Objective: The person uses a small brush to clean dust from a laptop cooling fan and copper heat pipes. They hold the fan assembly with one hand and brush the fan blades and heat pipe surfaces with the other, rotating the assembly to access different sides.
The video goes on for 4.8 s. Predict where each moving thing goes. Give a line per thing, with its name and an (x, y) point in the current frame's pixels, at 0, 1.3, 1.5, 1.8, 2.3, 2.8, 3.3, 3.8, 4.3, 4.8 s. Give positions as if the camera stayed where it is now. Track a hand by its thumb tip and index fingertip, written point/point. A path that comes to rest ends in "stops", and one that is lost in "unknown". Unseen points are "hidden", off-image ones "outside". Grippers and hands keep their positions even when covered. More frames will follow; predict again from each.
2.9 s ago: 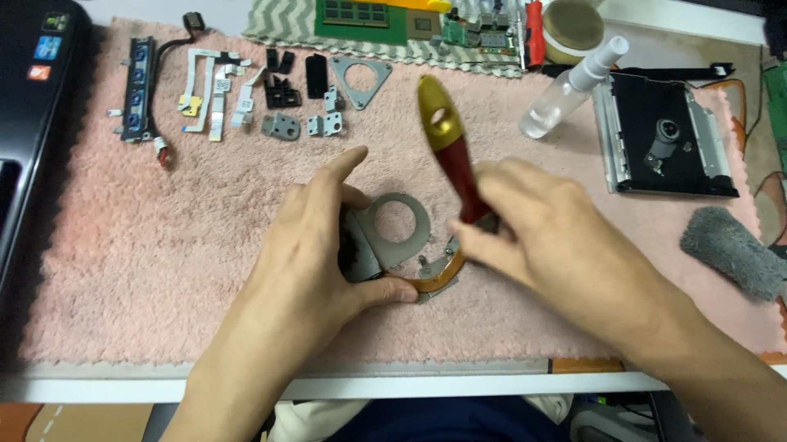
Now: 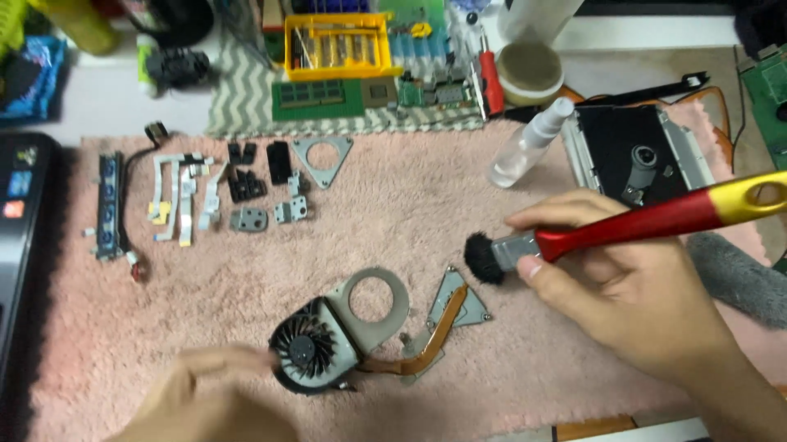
laptop cooling fan with copper heat pipe: (354, 341) (359, 343) (359, 341) (359, 343) (355, 349) (356, 345) (361, 342) (346, 361) (368, 382) (381, 390)
red and yellow handled brush: (627, 226) (445, 233) (445, 234) (435, 238) (425, 228) (430, 241) (466, 271) (669, 247) (686, 262) (669, 264)
left hand: outside/(324, 402) (364, 373)/(331, 280) (365, 372)/(333, 279) (369, 376)/(337, 281) (366, 385)/(336, 285) (364, 381)/(335, 287) (362, 377)/(327, 274) (345, 394)/(326, 297) (359, 412)/(319, 291) (366, 424)/(324, 296)
right hand: (526, 273)/(509, 229) (429, 266)/(476, 303) (429, 260)/(469, 301) (421, 272)/(470, 298) (409, 253)/(461, 287) (407, 283)/(469, 315) (445, 297)/(482, 344) (610, 250)/(572, 248) (589, 270)/(578, 235) (570, 278)/(558, 247)

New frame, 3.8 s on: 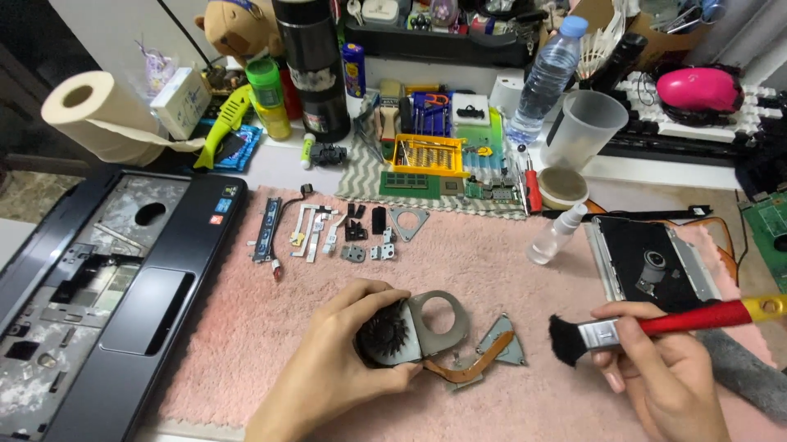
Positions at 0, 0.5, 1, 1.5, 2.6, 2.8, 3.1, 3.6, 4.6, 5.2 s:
laptop cooling fan with copper heat pipe: (423, 346) (442, 352) (451, 358) (455, 355) (468, 351) (483, 361) (481, 363) stops
red and yellow handled brush: (670, 323) (683, 334) (669, 334) (656, 334) (714, 344) (693, 350) (569, 328) (613, 321) (571, 364) (582, 366)
left hand: (418, 371)/(413, 304) (431, 376)/(417, 291) (436, 383)/(421, 294) (445, 380)/(428, 297) (465, 377)/(440, 302) (484, 384)/(457, 317) (484, 383)/(454, 320) (482, 385)/(452, 318) (481, 388)/(453, 323) (487, 393)/(455, 322)
right hand: (623, 320)/(594, 318) (606, 332)/(598, 306) (590, 335)/(582, 312) (587, 338)/(573, 320) (646, 324)/(639, 301) (605, 339)/(592, 311) (553, 346)/(544, 339) (563, 345)/(560, 333) (537, 377)/(532, 373) (528, 390)/(531, 377)

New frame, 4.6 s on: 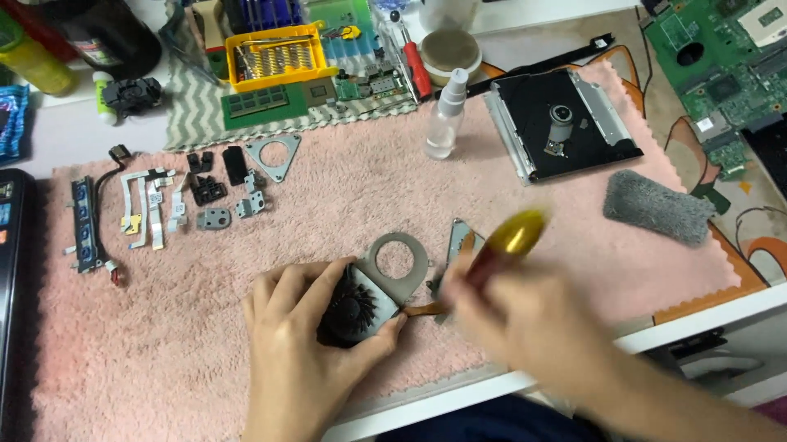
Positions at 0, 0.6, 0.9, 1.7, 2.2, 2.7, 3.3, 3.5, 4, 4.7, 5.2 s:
laptop cooling fan with copper heat pipe: (395, 296) (393, 302) (383, 295) (394, 312) (359, 300) (356, 290) (355, 280) (350, 282) (352, 281) (352, 287) (355, 287)
red and yellow handled brush: (486, 264) (499, 259) (563, 262) (570, 240) (603, 251) (535, 274) (486, 295) (492, 293) (492, 290) (480, 303) (465, 278)
left hand: (400, 321)/(353, 262) (407, 324)/(354, 260) (408, 309)/(331, 263) (375, 393)/(359, 300) (352, 391)/(328, 314) (352, 383)/(321, 290) (356, 368)/(322, 290) (356, 369)/(323, 290) (355, 369)/(323, 292) (353, 375)/(323, 295) (353, 371)/(319, 306)
right hand: (452, 291)/(449, 285) (450, 303)/(453, 287) (470, 279)/(462, 270) (481, 273)/(471, 256) (509, 240)/(516, 217) (446, 280)/(428, 252) (410, 321)/(382, 307) (412, 324)/(392, 308) (410, 318)/(390, 307) (415, 330)/(387, 321) (404, 317)/(384, 304)

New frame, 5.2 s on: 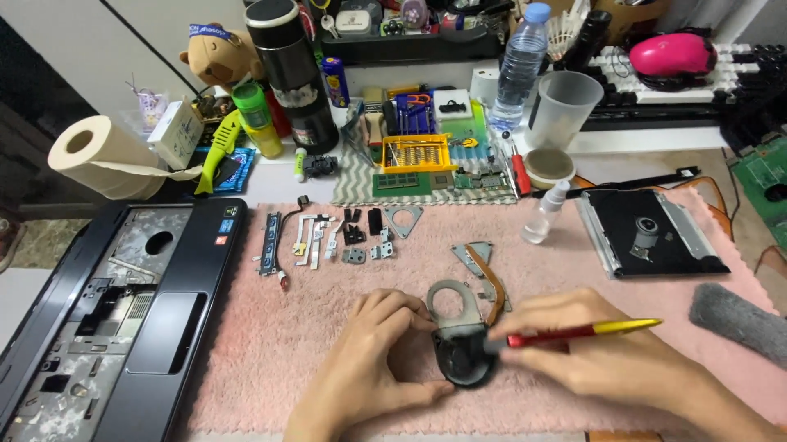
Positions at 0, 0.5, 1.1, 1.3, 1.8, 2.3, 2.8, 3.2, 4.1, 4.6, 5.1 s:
laptop cooling fan with copper heat pipe: (462, 327) (463, 329) (459, 327) (447, 327) (454, 330) (444, 337) (440, 334) (445, 334) (462, 334) (458, 334) (447, 331)
red and yellow handled brush: (557, 335) (518, 419) (577, 370) (551, 316) (563, 357) (523, 361) (501, 388) (524, 368) (518, 435) (504, 396) (508, 300)
left hand: (452, 395)/(431, 335) (453, 392)/(431, 332) (449, 392)/(430, 334) (448, 391)/(429, 334) (448, 393)/(431, 333) (450, 394)/(431, 303) (451, 395)/(435, 309) (450, 396)/(436, 322) (453, 396)/(430, 341) stops
right hand: (501, 357)/(484, 344) (491, 407)/(488, 389) (515, 367)/(481, 350) (487, 343)/(459, 326) (490, 353)/(472, 326) (454, 358)/(442, 338) (459, 372)/(448, 356) (486, 373)/(469, 353) (466, 421)/(476, 410) (478, 415)/(452, 399) (457, 327)/(454, 321)

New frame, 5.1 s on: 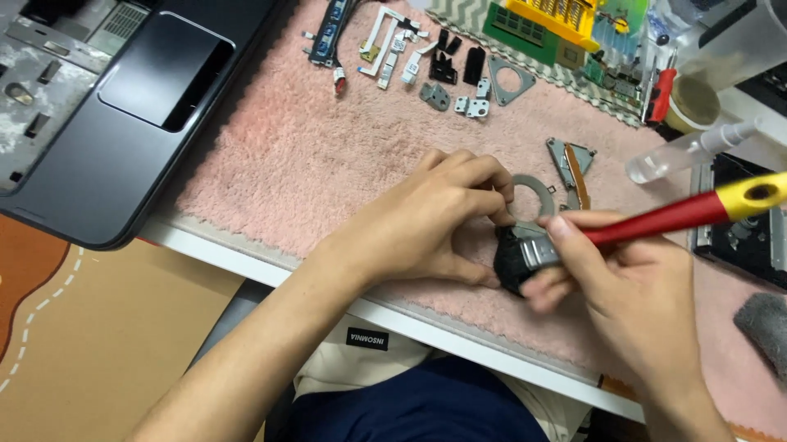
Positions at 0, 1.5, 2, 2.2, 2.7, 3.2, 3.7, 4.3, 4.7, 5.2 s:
laptop cooling fan with copper heat pipe: (526, 228) (537, 229) (552, 238) (546, 238) (550, 239) (541, 237) (535, 233) (544, 232) stops
red and yellow handled brush: (639, 225) (683, 311) (581, 350) (566, 306) (585, 264) (597, 265) (603, 246) (617, 281) (609, 292) (613, 318)
left hand: (488, 282)/(498, 233) (510, 292)/(513, 228) (513, 294)/(508, 230) (502, 291)/(507, 231) (510, 294)/(518, 232) (510, 291)/(520, 230) (503, 277)/(514, 228) (495, 269)/(501, 234) (505, 293)/(512, 237) (517, 299)/(511, 230)
right hand: (550, 230)/(538, 221) (589, 265)/(582, 248) (538, 312)/(557, 285) (522, 306)/(544, 294) (525, 273)/(545, 297) (559, 306)/(543, 295) (528, 292)/(526, 254) (521, 284)/(547, 250) (518, 272)/(545, 260) (524, 270)/(558, 260)

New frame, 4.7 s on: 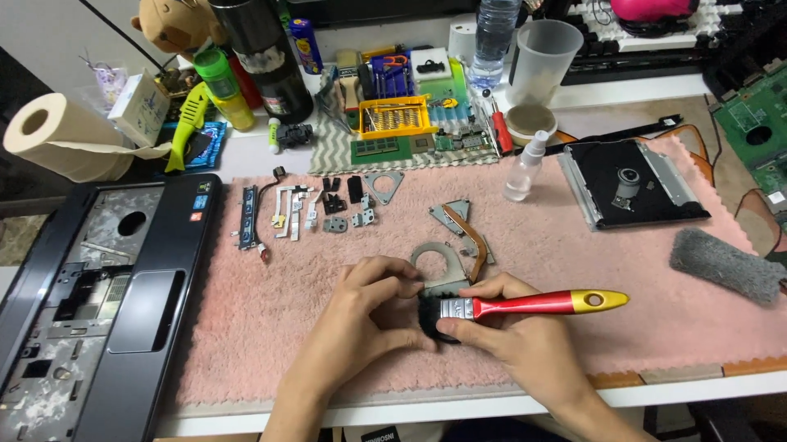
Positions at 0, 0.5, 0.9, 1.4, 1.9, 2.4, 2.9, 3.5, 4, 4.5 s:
red and yellow handled brush: (523, 304) (531, 326) (607, 303) (619, 287) (602, 318) (525, 342) (531, 336) (590, 292) (545, 311) (516, 321)
left hand: (435, 349)/(420, 302) (447, 349)/(421, 296) (449, 349)/(422, 293) (446, 327)/(419, 288) (455, 349)/(427, 282) (436, 335)/(419, 292) (438, 339)/(418, 295) (432, 331)/(418, 295) (431, 309)/(414, 300) (430, 319)/(415, 301)
right hand: (445, 324)/(465, 303) (446, 321)/(470, 300) (517, 285)/(533, 261) (546, 291)/(540, 276) (502, 315)/(494, 291) (461, 331)/(456, 314) (460, 326)/(453, 315) (509, 292)/(502, 284) (469, 296)/(466, 277) (439, 305)/(436, 291)

